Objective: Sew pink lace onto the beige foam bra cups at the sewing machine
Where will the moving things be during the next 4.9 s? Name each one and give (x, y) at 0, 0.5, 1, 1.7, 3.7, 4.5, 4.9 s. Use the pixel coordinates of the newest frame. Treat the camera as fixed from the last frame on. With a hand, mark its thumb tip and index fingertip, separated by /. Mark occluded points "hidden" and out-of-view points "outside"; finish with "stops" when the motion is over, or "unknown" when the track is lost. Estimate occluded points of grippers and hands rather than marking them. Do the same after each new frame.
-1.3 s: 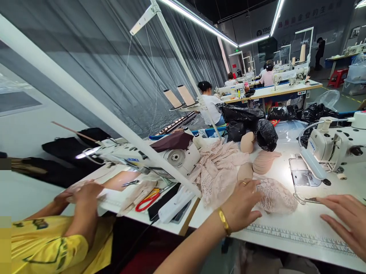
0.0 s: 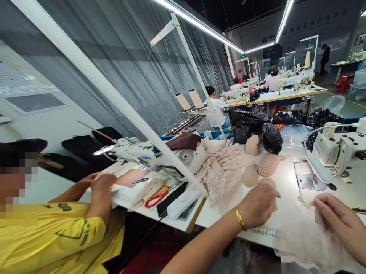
pink lace piece: (309, 240) (325, 225) (308, 234) (303, 185) (304, 178) (302, 209) (305, 207)
beige foam bra cup: (267, 187) (315, 232) (344, 241) hidden hidden (309, 209) (310, 204)
left hand: (272, 209)/(281, 203) (309, 215)/(301, 222) (337, 250)/(314, 201) (300, 197)/(301, 199) (295, 178)/(303, 178) (299, 198)/(302, 194) (294, 189)/(299, 189)
right hand: (318, 204)/(318, 218) (312, 191)/(312, 202) (317, 209)/(314, 215) (319, 196)/(308, 198) (321, 190)/(318, 195) (325, 204)/(317, 189) (325, 209)/(321, 194)

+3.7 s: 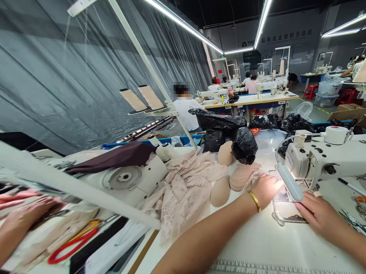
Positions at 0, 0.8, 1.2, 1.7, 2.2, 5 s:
pink lace piece: (280, 190) (276, 238) (280, 233) (283, 229) (292, 238) (291, 210)
beige foam bra cup: hidden (286, 250) (287, 240) (290, 235) (293, 246) (288, 202)
left hand: (271, 192)/(279, 190) (273, 230)/(276, 218) (267, 215)/(274, 212) (279, 217)/(283, 208) outside (273, 206)/(283, 204)
right hand: (297, 204)/(294, 209) (301, 228)/(293, 205) (301, 233)/(297, 209) (299, 230)/(300, 206) (305, 236)/(298, 233) (310, 202)/(297, 196)

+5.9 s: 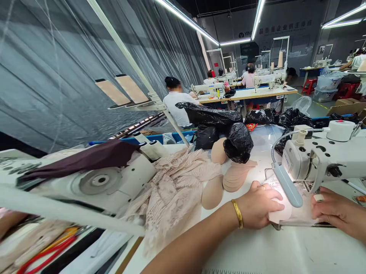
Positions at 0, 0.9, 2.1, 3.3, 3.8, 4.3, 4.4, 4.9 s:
pink lace piece: (295, 207) (288, 202) (284, 194) (270, 177) stops
beige foam bra cup: (286, 205) (286, 200) (282, 194) (271, 177) stops
pink lace piece: hidden hidden hidden hidden (186, 229) (205, 223) (230, 234) outside
left hand: (271, 221)/(282, 213) (271, 202)/(280, 204) (274, 205)/(280, 200) (279, 241)/(278, 223) (172, 214)/(175, 213) (195, 234)/(189, 238) (212, 257)/(205, 246) (258, 261)/(245, 251)

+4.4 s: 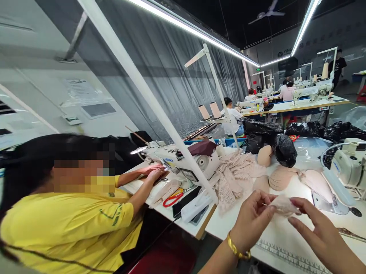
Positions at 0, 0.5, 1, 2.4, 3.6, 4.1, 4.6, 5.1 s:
pink lace piece: (284, 205) (307, 244) (309, 240) (312, 205) (319, 209) (328, 209) (320, 197) (312, 218)
beige foam bra cup: (261, 185) (261, 185) (264, 185) hidden hidden hidden hidden (315, 219)
left hand: (276, 209)/(268, 206) (308, 224)/(294, 224) (261, 189)/(263, 191) (318, 220)/(314, 220) (328, 215)/(327, 216) unknown
right hand: (295, 219)/(291, 203) (327, 221)/(327, 235) (321, 207)/(329, 224) (344, 220)/(327, 216) (348, 220)/(338, 220) (349, 215)/(341, 218) (348, 213)/(346, 222) (334, 229)/(332, 217)

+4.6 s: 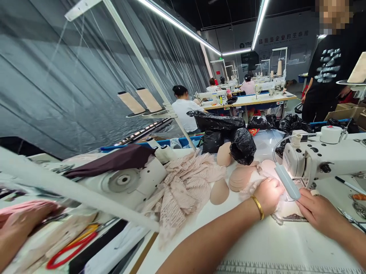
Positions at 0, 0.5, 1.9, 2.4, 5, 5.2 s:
pink lace piece: (277, 192) (269, 222) (300, 237) (287, 233) (294, 206) (291, 204)
beige foam bra cup: hidden (272, 224) (292, 230) (290, 217) (284, 191) (281, 189)
right hand: (298, 202)/(298, 211) (288, 228)/(287, 212) unknown

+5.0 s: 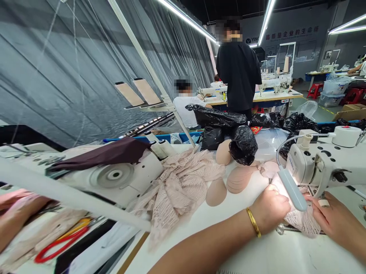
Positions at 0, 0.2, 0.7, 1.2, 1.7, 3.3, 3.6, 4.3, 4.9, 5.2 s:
pink lace piece: (297, 213) (294, 212) (289, 210) (296, 213) (291, 209) (281, 195) (280, 193) (274, 178) (278, 185) (278, 185)
beige foam bra cup: (286, 196) (281, 194) (285, 202) (296, 212) (294, 209) (285, 194) (283, 192) (276, 180) (279, 194) (279, 194)
right hand: (316, 208)/(306, 209) (317, 210)/(303, 203) (306, 216)/(289, 207) (313, 210)/(294, 200) (311, 208)/(293, 199) (311, 221)/(301, 225) (309, 219)/(301, 223) (308, 211)/(298, 212) (304, 211)/(295, 208) (306, 210)/(297, 212)

